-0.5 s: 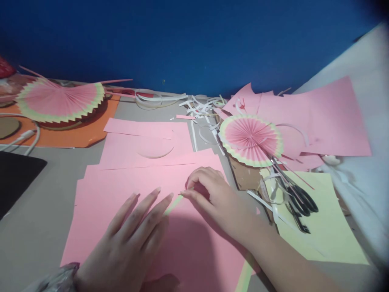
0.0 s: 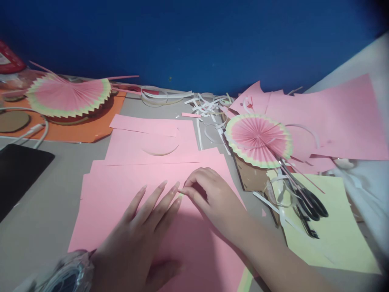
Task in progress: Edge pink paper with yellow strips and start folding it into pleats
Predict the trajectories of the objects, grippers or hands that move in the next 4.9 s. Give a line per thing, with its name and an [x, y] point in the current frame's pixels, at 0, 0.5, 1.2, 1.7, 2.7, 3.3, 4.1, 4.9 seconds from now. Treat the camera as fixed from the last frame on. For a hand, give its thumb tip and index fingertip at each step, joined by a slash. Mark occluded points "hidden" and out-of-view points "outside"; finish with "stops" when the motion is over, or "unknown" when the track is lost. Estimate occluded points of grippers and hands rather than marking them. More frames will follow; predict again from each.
pink paper sheet with yellow edge: [204, 250] [204, 250] [204, 250] [204, 250] [204, 250] [201, 248] [195, 231] [195, 231]
thin yellow paper strip: [181, 195] [179, 198] [182, 194] [180, 197] [170, 208] [175, 203] [202, 168] [202, 168]
thin yellow paper strip: [163, 154] [163, 154] [163, 154] [163, 154] [163, 154] [163, 154] [163, 154] [174, 161]
right hand: [185, 187]/[188, 192] [184, 187]/[188, 192] [190, 180]/[191, 183] [184, 187]/[186, 177] [193, 190]/[190, 189] [213, 171]/[210, 160] [221, 160]/[220, 147] [168, 179]/[159, 179]

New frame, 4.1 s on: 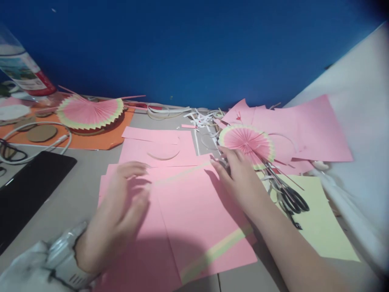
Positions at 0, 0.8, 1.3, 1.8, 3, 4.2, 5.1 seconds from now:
thin yellow paper strip: [167, 158] [178, 163] [192, 164] [187, 159] [171, 157] [154, 157] [151, 159]
left hand: [154, 200]/[159, 181] [142, 177]/[151, 200] [150, 182]/[158, 191] [147, 186]/[156, 177] [151, 180]/[159, 190] [153, 188]/[152, 202] [153, 189]/[152, 203]
right hand: [215, 161]/[214, 151] [173, 176]/[166, 176] [164, 190]/[153, 181] [164, 186]/[153, 175] [166, 187]/[154, 182] stops

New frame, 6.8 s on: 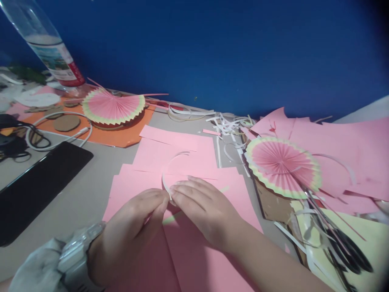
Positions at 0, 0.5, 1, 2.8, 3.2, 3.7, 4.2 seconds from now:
thin yellow paper strip: [165, 165] [166, 165] [165, 165] [167, 164] [154, 163] [149, 167] [147, 166]
left hand: [167, 204]/[166, 222] [167, 204]/[165, 223] [168, 204]/[165, 222] [166, 198]/[167, 209] [169, 193]/[168, 206] [166, 195]/[165, 212] [168, 193]/[168, 208]
right hand: [182, 203]/[172, 195] [183, 203]/[172, 196] [182, 203]/[172, 196] [183, 202]/[170, 191] [184, 204]/[170, 192] [184, 203]/[169, 189] [183, 202]/[168, 187]

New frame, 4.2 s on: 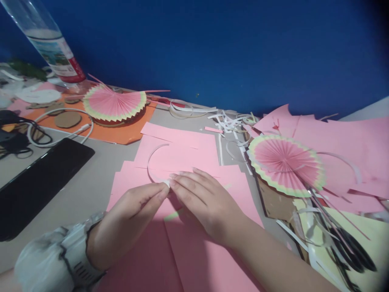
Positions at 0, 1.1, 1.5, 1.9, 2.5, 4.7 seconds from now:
left hand: [170, 190]/[170, 205] [168, 191]/[170, 206] [168, 193]/[169, 204] [167, 193]/[169, 205] [170, 199]/[170, 216] unknown
right hand: [185, 199]/[170, 184] [181, 201]/[171, 188] [183, 201]/[170, 186] [183, 202]/[171, 187] [177, 201]/[172, 198] unknown

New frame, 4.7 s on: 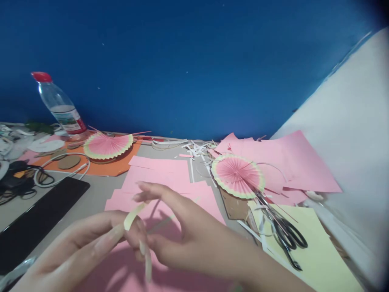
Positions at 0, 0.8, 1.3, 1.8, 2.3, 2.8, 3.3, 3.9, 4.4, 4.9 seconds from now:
thin yellow paper strip: [134, 215] [153, 233] [158, 226] [152, 233] [157, 230] stops
right hand: [153, 229]/[143, 183] [166, 223]/[170, 237] [169, 215]/[180, 229] [157, 231]/[165, 239] [162, 230]/[165, 236] [167, 232]/[167, 237] stops

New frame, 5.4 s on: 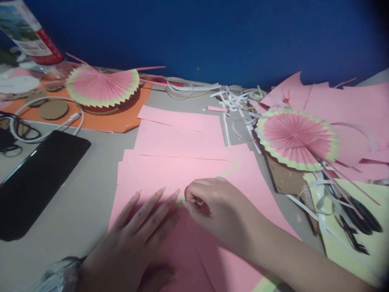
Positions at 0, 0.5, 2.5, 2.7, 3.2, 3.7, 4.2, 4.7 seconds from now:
left hand: [170, 260]/[180, 212] [176, 261]/[181, 211] [167, 248]/[182, 209] [164, 247]/[184, 211] [173, 257]/[188, 213] [176, 260]/[188, 213] stops

